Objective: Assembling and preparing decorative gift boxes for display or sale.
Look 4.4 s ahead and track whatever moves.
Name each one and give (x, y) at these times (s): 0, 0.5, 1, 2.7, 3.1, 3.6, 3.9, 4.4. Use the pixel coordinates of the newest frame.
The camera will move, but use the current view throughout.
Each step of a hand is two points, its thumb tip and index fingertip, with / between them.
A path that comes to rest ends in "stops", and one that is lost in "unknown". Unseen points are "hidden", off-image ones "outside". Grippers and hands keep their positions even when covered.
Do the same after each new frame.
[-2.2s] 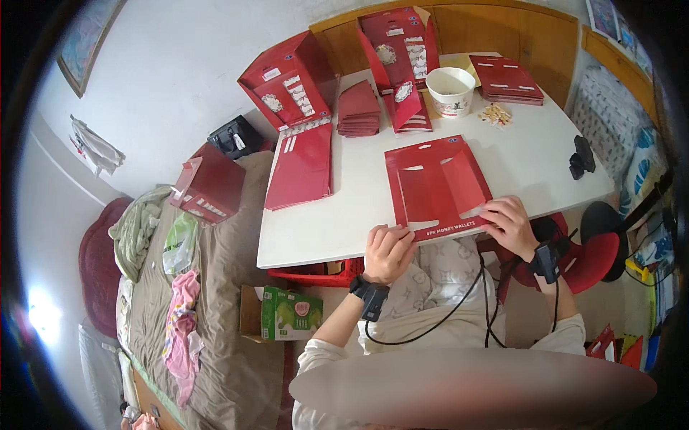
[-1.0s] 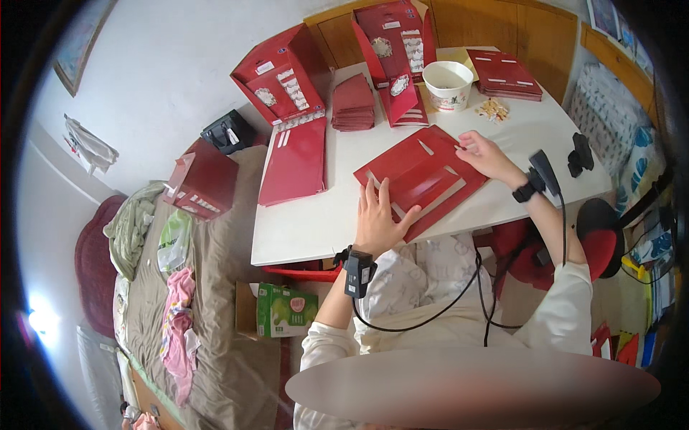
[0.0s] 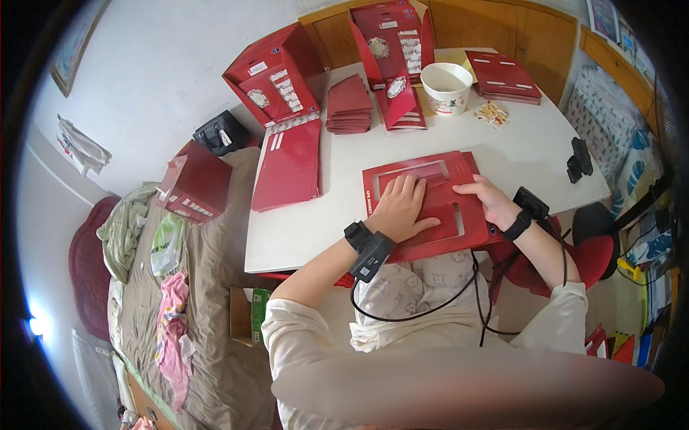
red cardboard sleeve with windows: (427, 204) (432, 205) (433, 206) (428, 205) (428, 207) (414, 195) stops
left hand: (437, 223)/(423, 177) (434, 211)/(426, 189) (410, 212)/(412, 189) (413, 211)/(414, 190) (405, 212)/(405, 192) (381, 194)/(376, 180) (382, 123)/(379, 122) (396, 120)/(384, 123)
right hand: (455, 186)/(446, 178) (469, 170)/(471, 155) (449, 209)/(432, 172) (438, 211)/(430, 189) (439, 208)/(433, 189) (427, 133)/(421, 122) (411, 119)/(413, 113) (414, 126)/(417, 123)

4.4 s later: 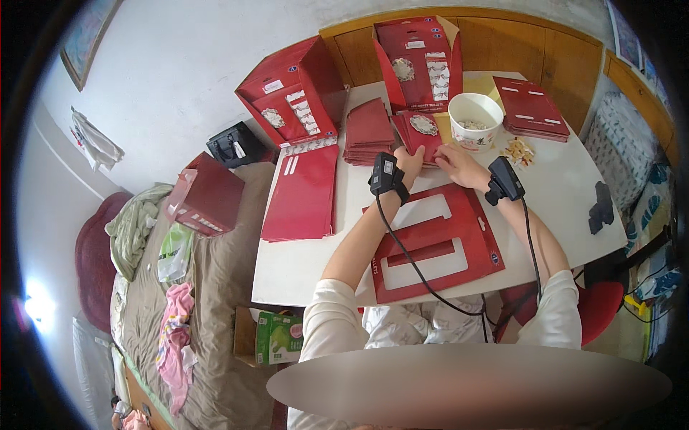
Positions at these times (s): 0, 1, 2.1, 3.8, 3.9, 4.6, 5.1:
red cardboard sleeve with windows: (434, 240) (434, 240) (429, 237) (419, 209) (421, 211) (432, 214) (443, 228)
bunch of red money wallets with wreath design: (421, 135) (535, 192) (472, 270) (507, 208) (507, 208) (502, 199) (453, 203)
left hand: (419, 151)/(405, 152) (529, 196)/(521, 165) (460, 263)/(457, 247) (417, 232)/(427, 209) (415, 233)/(428, 210) (388, 192)/(365, 174) (412, 203)/(383, 182)
right hand: (438, 161)/(441, 159) (532, 195)/(539, 172) (488, 271)/(482, 247) (525, 210)/(526, 189) (526, 210)/(526, 189) (513, 200)/(511, 184) (508, 201)/(493, 185)

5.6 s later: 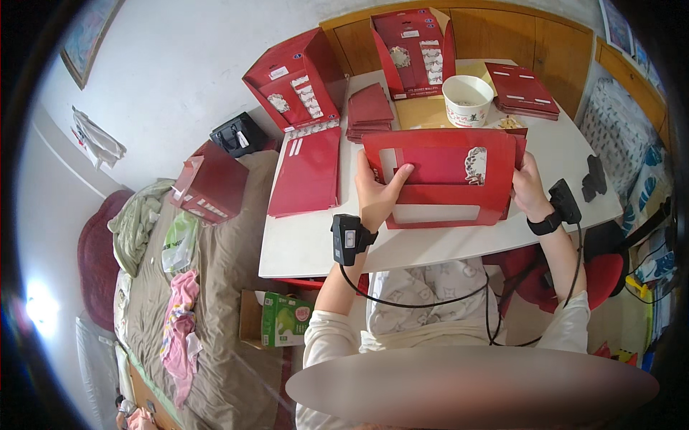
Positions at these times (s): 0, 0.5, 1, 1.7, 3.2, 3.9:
red cardboard sleeve with windows: (441, 189) (448, 191) (457, 193) (442, 180) hidden (446, 184)
bunch of red money wallets with wreath design: (450, 166) (449, 170) (455, 170) (432, 152) hidden (430, 162)
left hand: (409, 165)/(382, 151) (408, 167)/(388, 151) (416, 170)/(396, 155) (394, 162)/(379, 153) unknown
right hand: (499, 161)/(491, 144) (501, 172)/(485, 156) (506, 165)/(491, 161) (523, 148)/(500, 129) (554, 226)/(547, 235) (554, 289)/(553, 294)

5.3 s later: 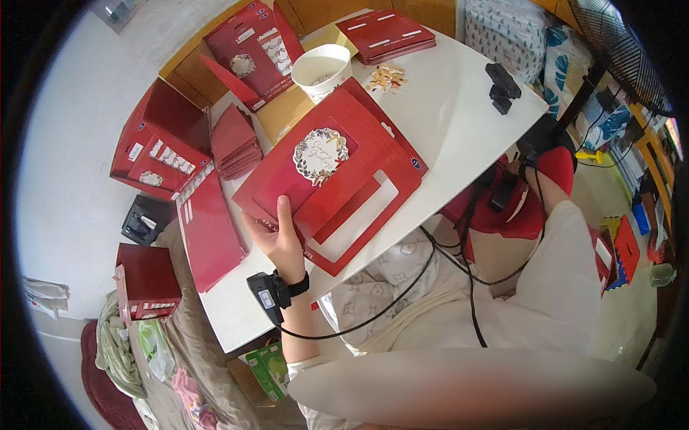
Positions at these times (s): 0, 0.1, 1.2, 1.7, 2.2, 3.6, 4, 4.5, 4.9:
red cardboard sleeve with windows: (335, 185) (333, 187) (342, 190) (328, 196) (314, 195) (322, 184) (390, 159) (373, 144) (373, 144)
bunch of red money wallets with wreath design: (305, 170) (303, 172) (311, 169) (309, 165) (301, 160) (294, 164) (365, 140) stops
left hand: (277, 199)/(259, 192) (278, 198)/(260, 191) (282, 197)/(264, 189) (272, 203)/(254, 195) (272, 196)/(255, 193) (264, 212)/(261, 199) (299, 215)/(281, 202) (251, 244)/(229, 242) (254, 245)/(240, 248)
right hand: (508, 192)/(511, 198) (501, 184)/(504, 191) (386, 121)/(392, 123) (375, 96)/(361, 102) (382, 91)/(363, 96) (397, 126)/(389, 119) (459, 123)/(452, 111) (437, 125)/(426, 112) (257, 163)/(257, 160)

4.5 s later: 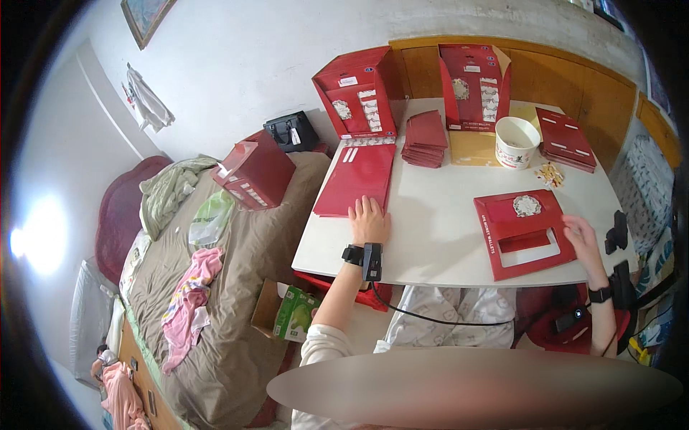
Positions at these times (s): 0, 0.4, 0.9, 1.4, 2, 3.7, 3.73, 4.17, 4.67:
right hand: (567, 231)/(566, 218) (451, 164)/(450, 163) (395, 140)/(392, 140) (401, 155)/(397, 154) (387, 145)/(389, 146) (387, 150)/(390, 148) (385, 150)/(389, 149) (385, 142)/(387, 139) (389, 139)/(391, 139)

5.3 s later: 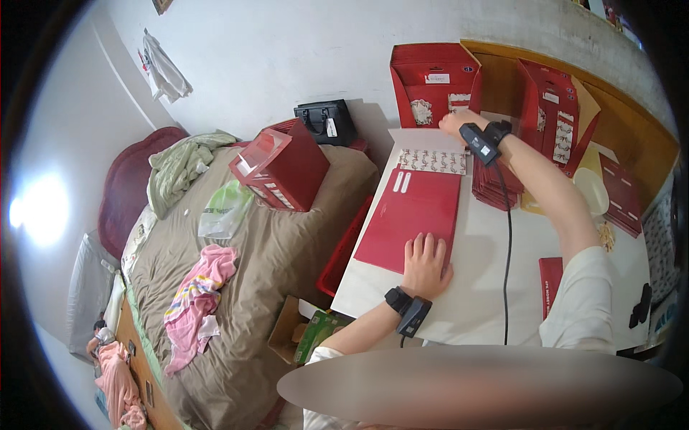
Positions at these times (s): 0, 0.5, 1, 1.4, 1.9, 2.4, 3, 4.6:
red cardboard sleeve with windows: (551, 285) (551, 285) (551, 285) (583, 306) (606, 313) (607, 320) stops
bunch of red money wallets with wreath design: hidden (577, 280) (580, 281) (581, 281) (609, 287) stops
white sheet with ribbon pattern: (426, 140) (457, 114) (507, 256) (495, 242) (524, 272) (556, 267) (562, 276) (557, 288)
left hand: (448, 264)/(440, 240) (453, 263)/(442, 235) (433, 230)/(460, 214) (462, 235)/(464, 228) (488, 254)/(490, 248) (510, 256)/(509, 250) (508, 249)/(512, 242) (518, 252)/(521, 241)
right hand: (458, 132)/(451, 126) (515, 86)/(510, 79) (563, 290)/(562, 287) (541, 326)/(541, 310) (569, 310)/(570, 296) (583, 264)/(579, 256) (583, 267)/(586, 256) (583, 271)/(577, 251)

